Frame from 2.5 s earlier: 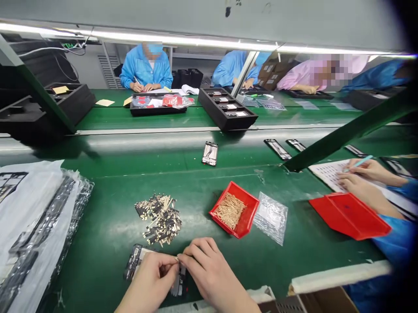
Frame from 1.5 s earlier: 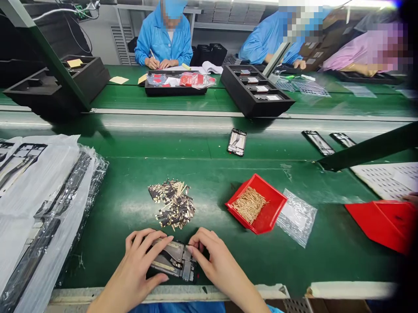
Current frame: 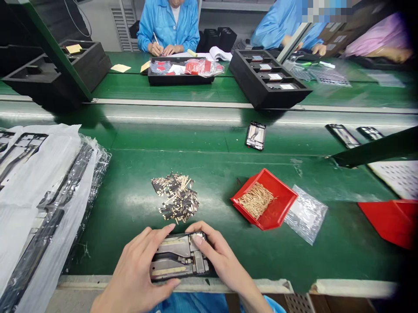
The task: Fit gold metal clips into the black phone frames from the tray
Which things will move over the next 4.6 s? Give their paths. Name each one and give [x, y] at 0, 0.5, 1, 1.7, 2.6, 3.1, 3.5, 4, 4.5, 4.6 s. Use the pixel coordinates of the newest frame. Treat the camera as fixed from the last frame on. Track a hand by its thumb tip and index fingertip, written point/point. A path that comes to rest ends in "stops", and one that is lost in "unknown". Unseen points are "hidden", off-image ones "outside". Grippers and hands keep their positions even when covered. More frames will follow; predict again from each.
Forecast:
black phone frame: [180, 256] [177, 245] [176, 246] [175, 250] [227, 137] stops
black phone frame: hidden hidden hidden hidden outside outside [57, 253] [163, 259] stops
left hand: [170, 270]/[172, 227] [164, 240]/[165, 246] [156, 247]/[156, 271] [151, 253]/[155, 276] outside outside unknown
right hand: [192, 235]/[189, 236] [196, 238]/[190, 244] [191, 246]/[188, 246] [185, 251]/[180, 238] [191, 169]/[194, 162] [190, 181]/[189, 178] [179, 192]/[178, 194] [170, 196]/[168, 199] [169, 204]/[165, 203] [167, 206]/[164, 207]

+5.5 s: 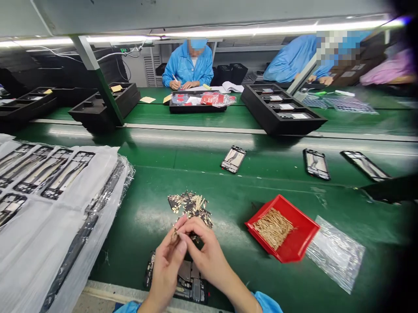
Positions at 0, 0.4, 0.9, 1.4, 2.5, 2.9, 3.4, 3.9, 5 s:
black phone frame: [178, 278] [178, 278] [178, 278] [178, 278] [176, 275] [174, 277] [179, 276] [184, 277] [180, 258]
small black and gold clip strip: [176, 233] [188, 246] [203, 263] [202, 259] hidden hidden hidden hidden hidden
left hand: [181, 240]/[184, 222] [188, 243]/[189, 243] [207, 270]/[205, 280] [208, 270]/[207, 256] [171, 288]/[176, 254] [168, 289]/[176, 255] [172, 288]/[173, 273] [181, 296]/[183, 251] [171, 258]/[174, 265]
right hand: [181, 233]/[178, 238] [298, 238]/[291, 229] [212, 265]/[203, 263] [255, 256]/[253, 256] [196, 263]/[196, 271] [195, 265]/[195, 272] [195, 268]/[192, 266] [202, 257]/[200, 267] [203, 260]/[195, 262]

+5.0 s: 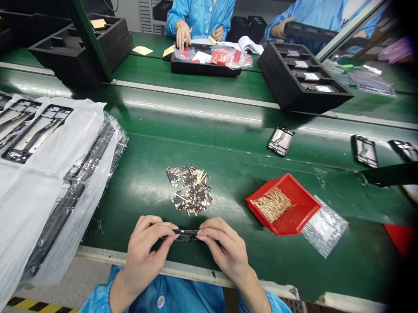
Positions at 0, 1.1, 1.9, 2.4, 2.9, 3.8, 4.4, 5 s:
black phone frame: [185, 236] [183, 236] [207, 173] [320, 102] stops
black phone frame: [38, 133] [38, 133] [38, 133] [38, 133] [38, 133] [8, 115] [176, 246] [176, 246]
left hand: [171, 231]/[175, 237] [167, 239]/[177, 244] [153, 228]/[155, 215] unknown
right hand: [205, 233]/[197, 236] [199, 237]/[193, 234] [215, 169]/[208, 175] [218, 151]/[219, 143] [205, 187]/[200, 184] [199, 186]/[195, 187] [183, 196]/[180, 202] [184, 198]/[180, 202]

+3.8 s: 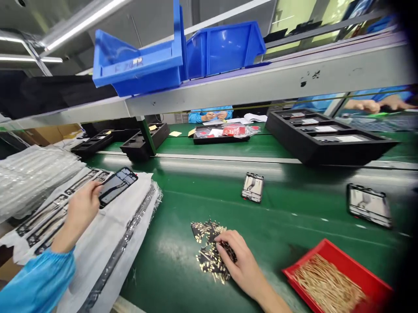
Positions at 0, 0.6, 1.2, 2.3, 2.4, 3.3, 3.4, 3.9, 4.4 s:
black phone frame: [116, 186] outside outside outside outside outside outside [200, 311] outside
small black and gold clip strip: hidden [197, 258] [196, 252] [219, 276] [231, 293] outside outside hidden hidden
left hand: [98, 189]/[101, 189] [193, 265]/[198, 266] [186, 244]/[188, 258] [217, 276]/[217, 295] [230, 292]/[231, 306] outside outside/[247, 308] [210, 310]/[211, 280] outside/[199, 291]
right hand: [220, 245]/[216, 245] [205, 254]/[204, 261] [205, 255]/[202, 260] outside/[350, 297] outside/[310, 298] outside/[347, 305] outside/[331, 306] [232, 307]/outside [222, 305]/outside

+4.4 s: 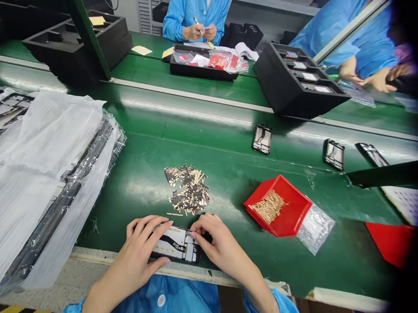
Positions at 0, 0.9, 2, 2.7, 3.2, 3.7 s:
black phone frame: [172, 244] [173, 243] [181, 246] [189, 250] [185, 237] [179, 240]
left hand: [163, 248]/[172, 224] [164, 249]/[171, 225] [170, 254]/[172, 241] [178, 261]/[184, 234] [172, 230]/[169, 246] [168, 234]/[166, 255]
right hand: [193, 230]/[193, 237] [192, 229]/[191, 236] [196, 235]/[194, 234] [206, 232]/[203, 230] [205, 238]/[200, 241] [195, 244]/[184, 242]

